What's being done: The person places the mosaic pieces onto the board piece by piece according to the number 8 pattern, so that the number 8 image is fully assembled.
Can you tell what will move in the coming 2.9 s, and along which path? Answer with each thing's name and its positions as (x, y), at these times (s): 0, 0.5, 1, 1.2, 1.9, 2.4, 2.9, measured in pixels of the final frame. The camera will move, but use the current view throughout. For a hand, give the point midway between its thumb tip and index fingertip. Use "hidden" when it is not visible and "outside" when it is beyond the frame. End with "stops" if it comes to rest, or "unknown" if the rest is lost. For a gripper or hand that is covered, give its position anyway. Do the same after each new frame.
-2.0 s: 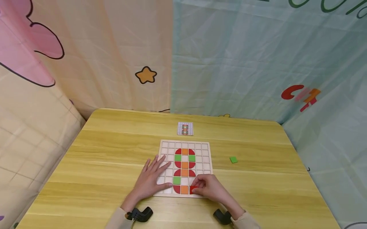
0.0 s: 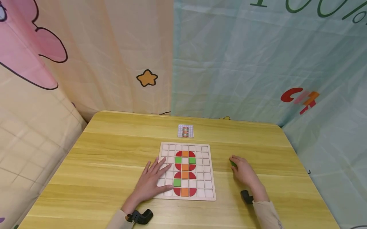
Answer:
green square mosaic piece: (233, 163) (232, 167) (230, 168) (224, 168) (194, 176) (192, 183) (192, 183)
right hand: (231, 164) (231, 169) (228, 170) (223, 169) (194, 179) (192, 183) (194, 186)

